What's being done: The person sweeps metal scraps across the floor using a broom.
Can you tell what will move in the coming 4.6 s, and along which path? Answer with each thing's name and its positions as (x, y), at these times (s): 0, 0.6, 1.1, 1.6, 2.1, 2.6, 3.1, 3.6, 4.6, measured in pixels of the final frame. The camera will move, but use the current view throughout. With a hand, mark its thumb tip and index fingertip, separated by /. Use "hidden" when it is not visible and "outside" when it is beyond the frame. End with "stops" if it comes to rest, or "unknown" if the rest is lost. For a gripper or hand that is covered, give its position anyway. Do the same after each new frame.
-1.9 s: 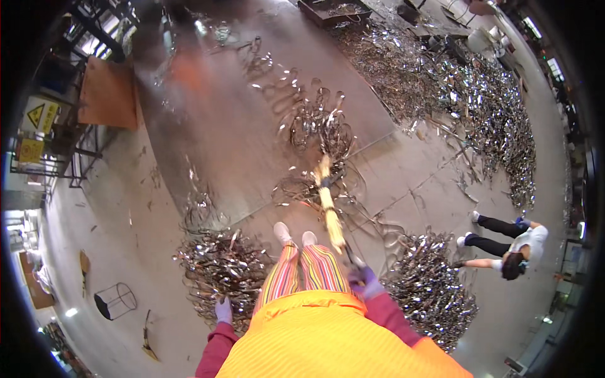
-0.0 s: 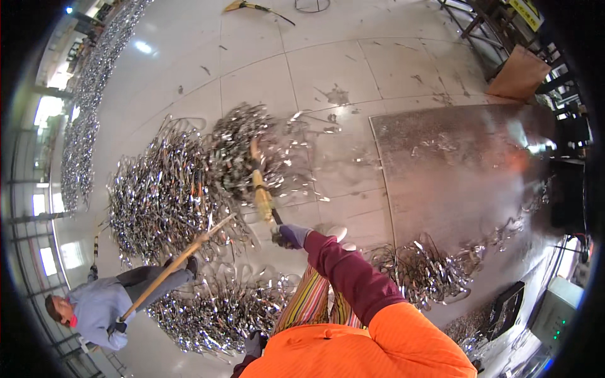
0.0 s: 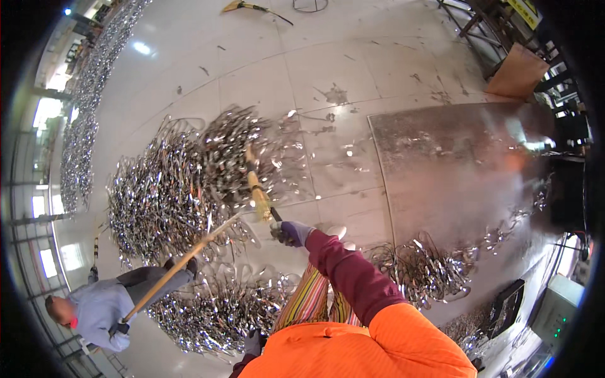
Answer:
straw broom with black handle: (259, 194) (439, 278) (470, 296) (388, 329) (356, 363) (502, 292) (458, 308) (418, 338) (171, 175)
pile of shiny metal scraps: (423, 269) (423, 269) (461, 324) (437, 321) (345, 377) (494, 309) (481, 301) (390, 347) hidden
left hand: (258, 331)/(262, 331) (258, 259)/(260, 259) (283, 226)/(278, 223) (352, 183)/(347, 184) (360, 191)/(356, 191) (333, 205)/(328, 204) (353, 215)/(348, 217) (306, 215)/(306, 214) (257, 327)/(259, 326)
right hand: (274, 227)/(278, 233) (410, 350)/(408, 350) (447, 305)/(444, 300) (339, 350)/(340, 349) (342, 371)/(344, 370) (481, 302)/(474, 304) (426, 326)/(423, 328) (422, 345)/(422, 346) (230, 228)/(238, 230)

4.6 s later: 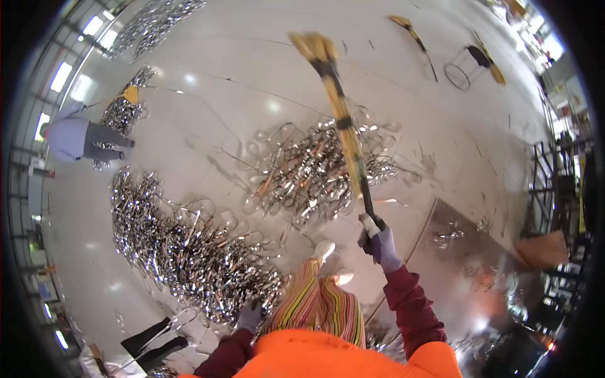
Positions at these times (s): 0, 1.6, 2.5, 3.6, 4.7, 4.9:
straw broom with black handle: (342, 121) (442, 245) (269, 157) (440, 335) (412, 376) (385, 377)
pile of shiny metal scraps: hidden (395, 342) (395, 342) (395, 342) outside outside
left hand: (258, 303)/(258, 303) (260, 262)/(260, 262) (232, 316)/(235, 314) (350, 205)/(349, 205) (459, 255)/(455, 254) (462, 259)/(458, 258)
right hand: (366, 218)/(363, 222) (413, 305)/(410, 306) (269, 213)/(269, 212) (391, 356)/(386, 357) (396, 373)/(395, 371) (370, 369)/(369, 366)

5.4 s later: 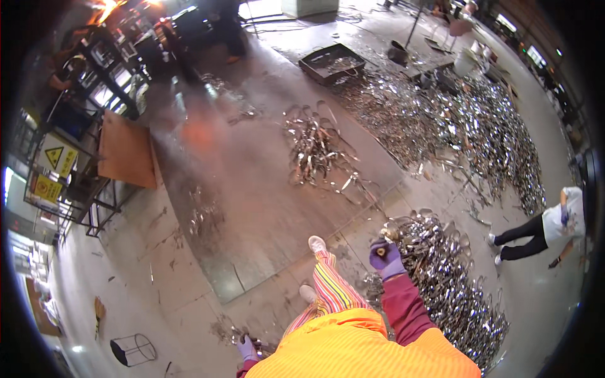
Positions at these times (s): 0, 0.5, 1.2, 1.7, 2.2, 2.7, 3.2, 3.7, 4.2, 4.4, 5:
straw broom with black handle: (386, 238) (276, 123) (351, 184) (374, 224) (283, 157) (349, 194) (326, 223) (219, 251) (248, 319) (266, 347) outside
pile of shiny metal scraps: (416, 241) (311, 125) (348, 168) (407, 242) (382, 199) (377, 200) (339, 266) (292, 294) stops
left hand: (246, 336)/(248, 333) (257, 327)/(259, 326) (248, 317)/(250, 315) (250, 347)/(251, 346) (259, 346)/(260, 345) (261, 327)/(263, 326) (283, 373)/(283, 371) (340, 360)/(340, 357) (394, 345)/(392, 343) (403, 349)/(401, 346) (425, 376)/(423, 375)
right hand: (384, 237)/(383, 238) (285, 151)/(286, 155) (362, 210)/(361, 215) (368, 237)/(368, 241) (296, 179)/(299, 183) (366, 218)/(367, 224) (329, 216)/(330, 215) (253, 253)/(255, 257) (268, 306)/(270, 306) (290, 334)/(293, 334) outside

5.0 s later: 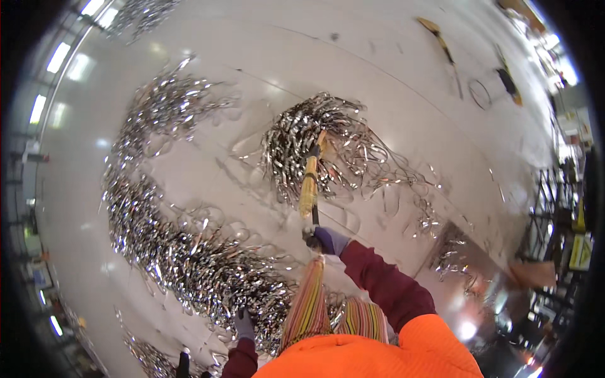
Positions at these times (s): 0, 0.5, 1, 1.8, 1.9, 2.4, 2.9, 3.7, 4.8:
straw broom with black handle: (310, 184) (320, 191) (459, 312) outside outside outside outside outside (441, 350)
pile of shiny metal scraps: outside outside outside outside outside outside outside outside (362, 358)
left hand: (245, 310)/(247, 309) (239, 285)/(241, 283) (336, 254)/(335, 252) (468, 270)/(464, 267) (473, 276)/(470, 273) (468, 318)/(465, 313) (475, 303)/(473, 300) (467, 278)/(464, 275) (427, 348)/(420, 346)
right hand: (308, 229)/(306, 234) (347, 254)/(337, 255) (419, 351)/(415, 354) (444, 376)/(444, 374) (447, 374)/(445, 373) (451, 376)/(451, 375) outside outside (429, 357)/(430, 355)

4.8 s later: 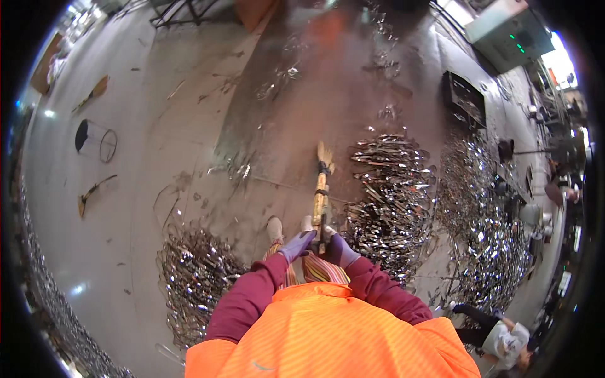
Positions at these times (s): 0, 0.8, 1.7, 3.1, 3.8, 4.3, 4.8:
straw broom with black handle: (321, 194) (383, 118) (405, 183) (207, 322) (166, 327) (232, 150) (312, 201)
pile of shiny metal scraps: (392, 203) (392, 203) (407, 224) (330, 199) stops
left hand: (311, 233)/(315, 236) (347, 158)/(347, 145) (353, 202)/(364, 193) (244, 332)/(246, 335) (173, 336)/(177, 341) (225, 261)/(232, 254) (281, 244)/(278, 247)
right hand: (324, 226)/(318, 233) (362, 278)/(351, 273) (366, 275)/(353, 272) (295, 215)/(295, 222) (310, 235)/(307, 242) (358, 253)/(351, 258) (370, 273)/(360, 274)

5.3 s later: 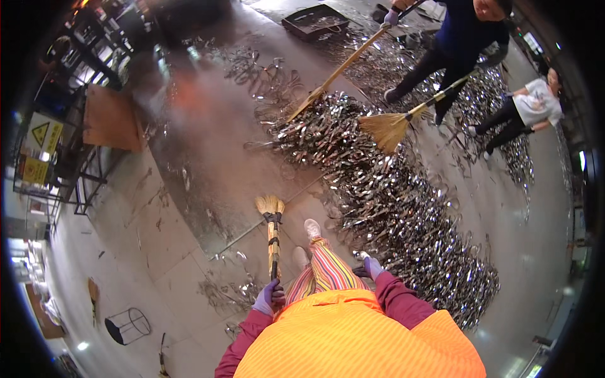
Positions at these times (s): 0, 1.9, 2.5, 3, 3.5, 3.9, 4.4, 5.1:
straw broom with black handle: (273, 238) (275, 222) (278, 199) (278, 191) (276, 192) (279, 195) (281, 192) (274, 164)
left hand: (277, 280)/(274, 287) (265, 261)/(263, 265) (271, 219)/(266, 224) (272, 208)/(266, 213) (269, 211)/(264, 216) (271, 218)/(267, 222) (274, 215)/(269, 217) (268, 206)/(267, 211)
right hand: (364, 252)/(359, 258) (379, 253)/(372, 258) (387, 225)/(381, 231) (389, 227)/(382, 232) (387, 223)/(378, 229) (385, 226)/(380, 232) (387, 239)/(380, 245) (381, 217)/(375, 224)

